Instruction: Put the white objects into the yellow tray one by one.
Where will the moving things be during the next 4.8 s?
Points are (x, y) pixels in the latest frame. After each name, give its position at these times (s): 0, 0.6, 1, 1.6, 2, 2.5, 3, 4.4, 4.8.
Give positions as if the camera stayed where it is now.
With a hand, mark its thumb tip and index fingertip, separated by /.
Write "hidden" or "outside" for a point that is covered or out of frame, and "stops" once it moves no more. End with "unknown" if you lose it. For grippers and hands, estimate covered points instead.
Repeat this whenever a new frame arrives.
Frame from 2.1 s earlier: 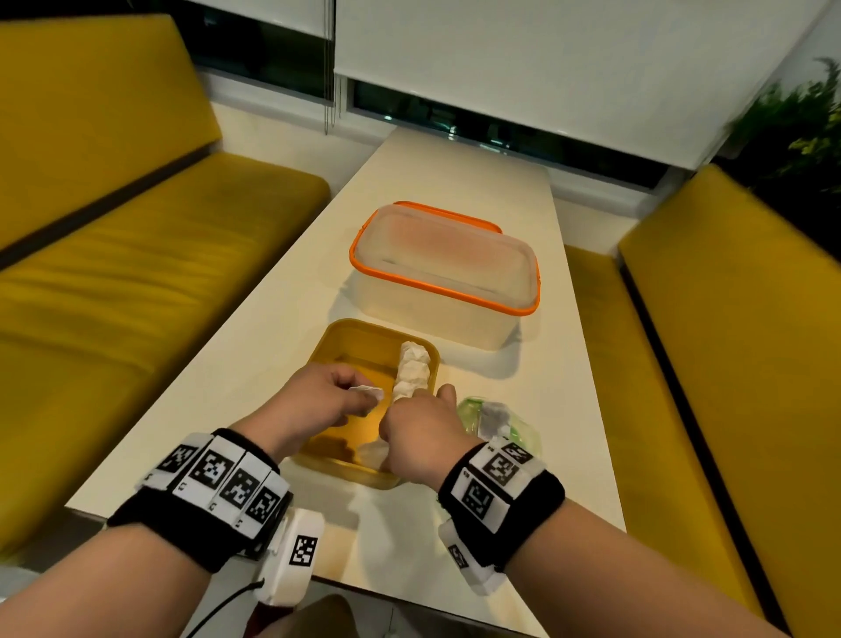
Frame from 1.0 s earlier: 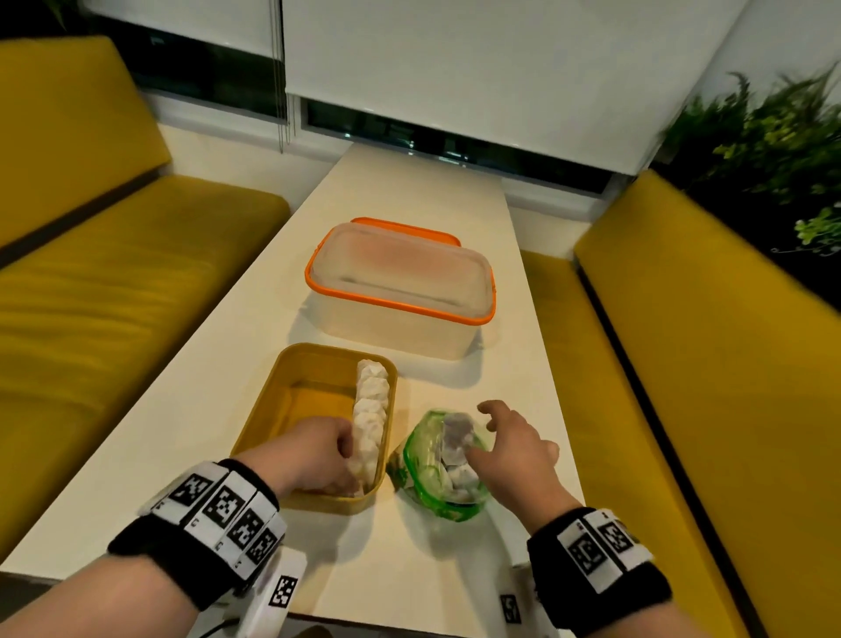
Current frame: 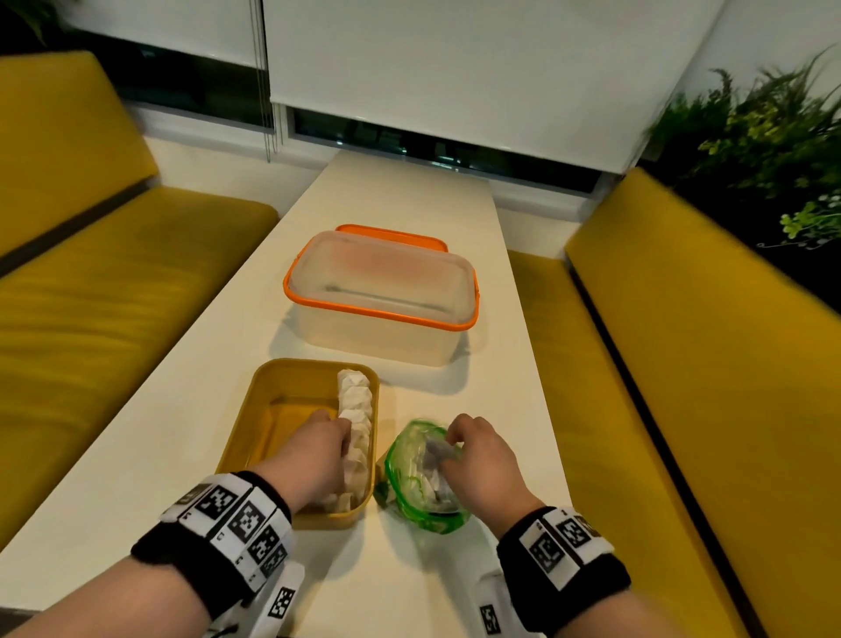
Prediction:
white tea bag: (440, 454) (438, 466) (436, 470) (434, 472) (443, 464) (464, 416) (433, 419) (357, 430) (363, 435)
left hand: (346, 477)/(352, 449) (314, 487)/(329, 456) (318, 495)/(320, 485) (347, 493)/(334, 484) (413, 439)/(406, 420) (447, 397)/(447, 400) (446, 392)/(435, 394) (365, 380)/(393, 409) (370, 385)/(398, 415)
right hand: (448, 455)/(447, 445) (441, 456)/(439, 447) (437, 456)/(440, 457) (432, 446)/(445, 458) (459, 443)/(456, 429) (451, 440)/(468, 408) (443, 397)/(443, 402) (459, 466)/(460, 472) (464, 460)/(456, 461)

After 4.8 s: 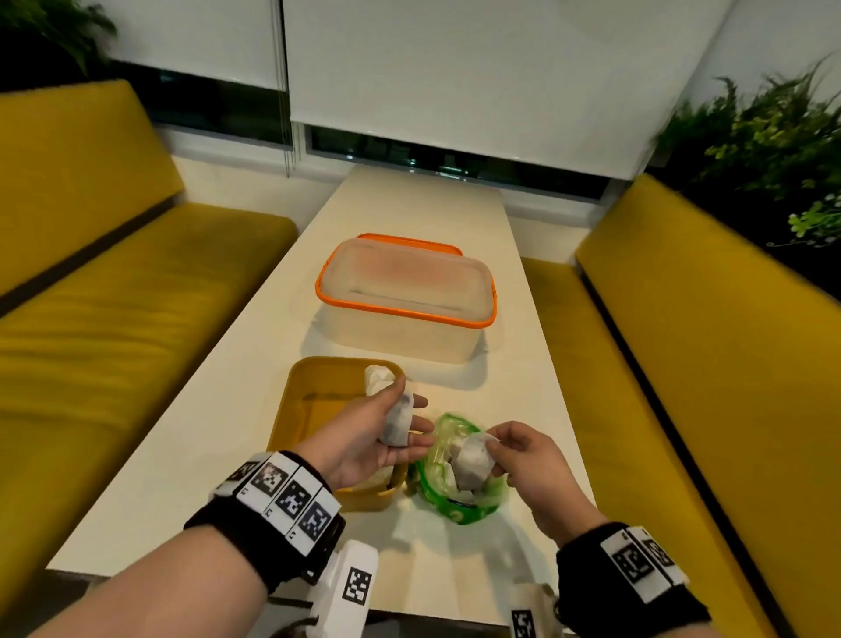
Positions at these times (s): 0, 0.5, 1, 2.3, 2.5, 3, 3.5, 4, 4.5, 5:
white tea bag: (473, 462) (437, 437) (415, 420) (434, 422) hidden hidden hidden hidden hidden hidden
white tea bag: hidden hidden (465, 472) (465, 403) (447, 421) (425, 434) (395, 434) (417, 428) (449, 423) hidden
white tea bag: hidden hidden hidden hidden hidden hidden hidden (488, 454) (492, 417) (459, 415)
left hand: (404, 374)/(428, 402) (453, 402)/(469, 417) (423, 414)/(440, 406) (446, 378)/(467, 407) (450, 365)/(479, 402) (439, 430)/(451, 423) (411, 427)/(421, 412) (442, 409)/(445, 411) (487, 415)/(490, 406) (496, 430)/(492, 419)
right hand: (490, 445)/(483, 446) (448, 419)/(446, 417) (466, 470)/(463, 460) (485, 406)/(479, 395) (458, 416)/(445, 405) (457, 415)/(451, 411) (465, 478)/(460, 476) (496, 457)/(495, 439) (494, 409)/(495, 389) (481, 423)/(479, 413)

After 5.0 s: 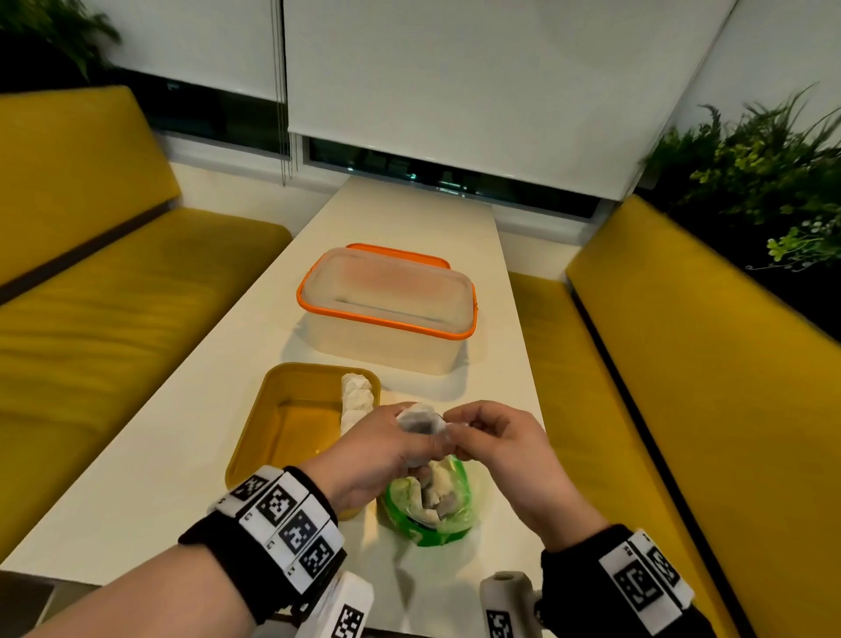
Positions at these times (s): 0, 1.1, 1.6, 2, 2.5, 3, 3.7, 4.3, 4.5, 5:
white tea bag: hidden hidden hidden hidden (253, 380) (272, 400) (272, 405) (286, 409) (297, 385) (322, 397)
white tea bag: (423, 424) (323, 411) (271, 412) (284, 385) (306, 367) (331, 386) (331, 394) hidden hidden hidden
left hand: (459, 439)/(456, 429) (327, 454)/(349, 426) (287, 403)/(303, 406) (301, 403)/(314, 389) (278, 367)/(288, 371) (279, 401)/(292, 391) (285, 405)/(292, 393) (304, 413)/(313, 401) (315, 402)/(318, 390) (273, 386)/(280, 386)
right hand: (446, 432)/(443, 422) (339, 410)/(340, 406) (296, 548)/(329, 540) (281, 374)/(294, 340) (325, 353)/(318, 348) (347, 364)/(340, 366) (339, 370)/(337, 375) (297, 386)/(301, 375) (321, 381)/(314, 378) (336, 378)/(332, 377)

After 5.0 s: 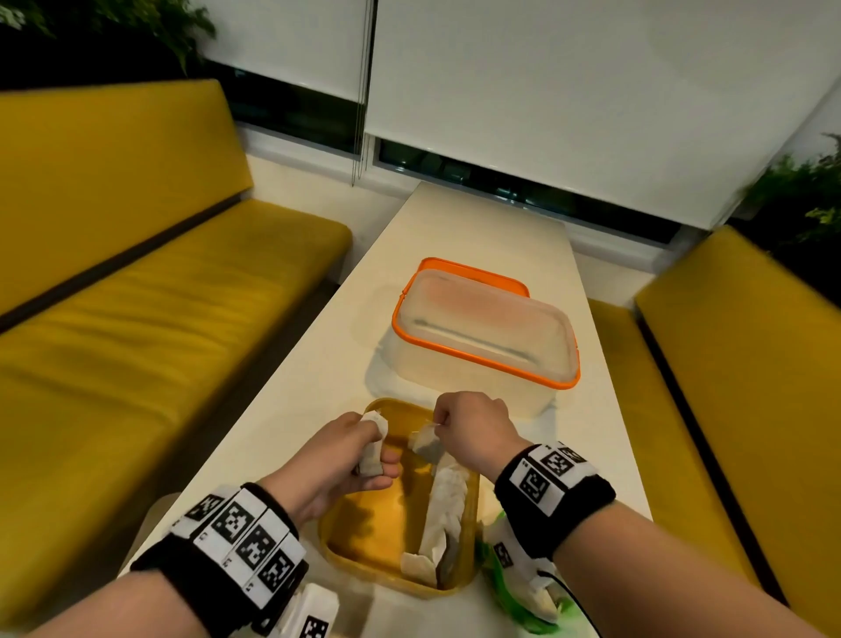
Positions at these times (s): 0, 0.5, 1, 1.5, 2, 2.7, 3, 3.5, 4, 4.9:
white tea bag: hidden hidden hidden hidden hidden (365, 419) (369, 422) (393, 423) (414, 448) (422, 465)
white tea bag: (372, 443) (370, 446) (375, 445) (390, 426) (403, 424) (422, 444) (422, 441) (427, 451) hidden hidden
left hand: (381, 429)/(387, 429) (377, 426)/(383, 431) (375, 435)/(384, 428) (397, 422)/(396, 413) (418, 430)/(418, 416) (384, 425)/(386, 422) (385, 426)/(389, 425) (396, 421)/(409, 425) (400, 434)/(392, 414) (414, 450)/(417, 441)
right hand: (439, 423)/(433, 420) (436, 422)/(434, 421) (450, 423)/(432, 422) (437, 413)/(428, 414) (418, 415)/(416, 410) (437, 422)/(433, 422) (446, 415)/(437, 413) (402, 402)/(407, 398) (421, 433)/(428, 432) (575, 382)/(580, 386)

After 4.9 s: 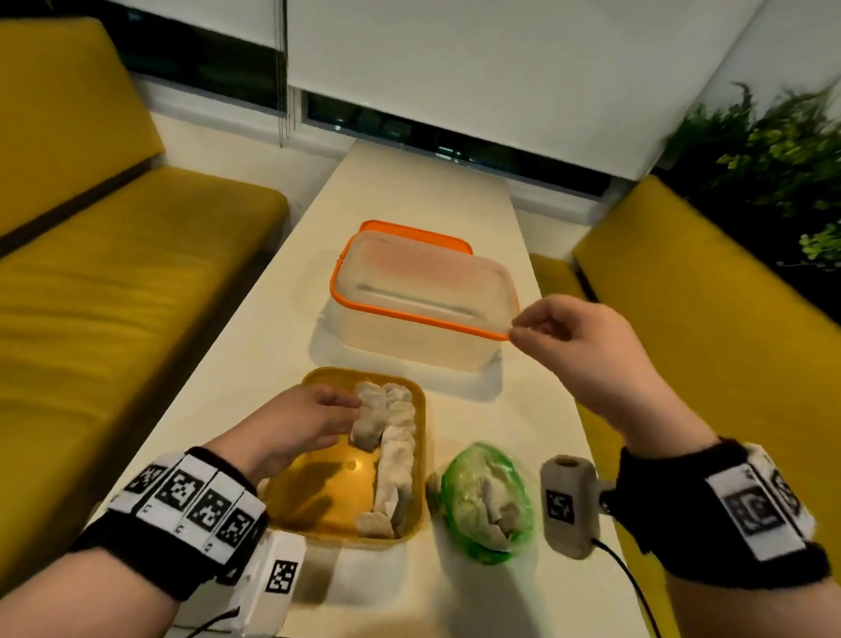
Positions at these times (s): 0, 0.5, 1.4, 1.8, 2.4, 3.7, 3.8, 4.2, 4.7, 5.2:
white tea bag: hidden hidden hidden hidden (476, 488) (470, 419) (462, 423) (427, 420) (434, 427) hidden
white tea bag: hidden hidden hidden hidden hidden hidden hidden hidden (508, 462) (459, 453)
left hand: (359, 414)/(363, 405) (405, 489)/(405, 477) (455, 453)/(454, 435) (456, 500)/(455, 480) (450, 522)/(451, 488) (494, 405)/(496, 400) (478, 400)/(500, 406) (443, 384)/(460, 407) (455, 402)/(467, 422) (484, 414)/(495, 432)
right hand: (507, 328)/(511, 332) (508, 436)/(508, 433) (484, 480)/(479, 454) (479, 494)/(477, 488) (479, 476)/(478, 485) (473, 437)/(479, 439) (464, 444)/(468, 444) (458, 512)/(482, 522) (507, 461)/(519, 472) (467, 428)/(475, 433)

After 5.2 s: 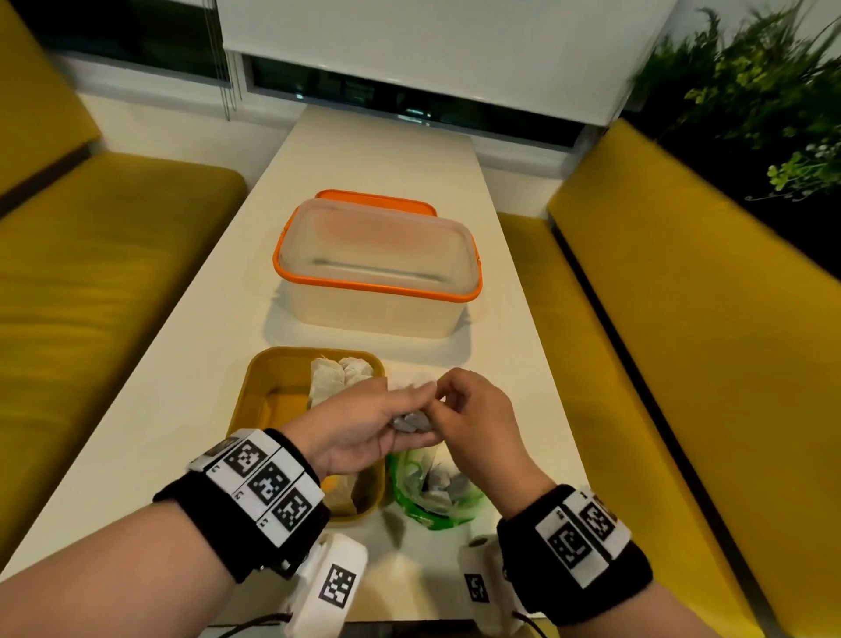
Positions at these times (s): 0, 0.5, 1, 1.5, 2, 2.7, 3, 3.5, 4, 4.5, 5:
white tea bag: (413, 421) (392, 392) (399, 383) (400, 371) (390, 369) hidden hidden hidden hidden hidden hidden
white tea bag: hidden hidden (447, 416) (449, 386) (445, 388) (374, 381) (383, 384) (366, 389) (395, 403) (391, 362) (363, 351)
white tea bag: hidden hidden hidden hidden hidden hidden hidden hidden (458, 432) (425, 397) (426, 356)
left hand: (433, 379)/(448, 396) (404, 380)/(427, 384) (440, 393)/(440, 392) (434, 373)/(437, 376) (425, 350)/(427, 365) (390, 353)/(405, 359) (411, 365)/(419, 368) (397, 371)/(405, 376) (431, 391)/(433, 393) (427, 369)/(426, 362) (403, 368)/(395, 347)
right hand: (421, 395)/(430, 399) (436, 480)/(433, 480) (446, 434)/(459, 418) (457, 416)/(465, 403) (444, 381)/(447, 385) (441, 472)/(442, 453) (437, 476)/(446, 472) (438, 479)/(439, 483) (467, 431)/(473, 431) (434, 397)/(443, 406) (442, 362)/(453, 361)

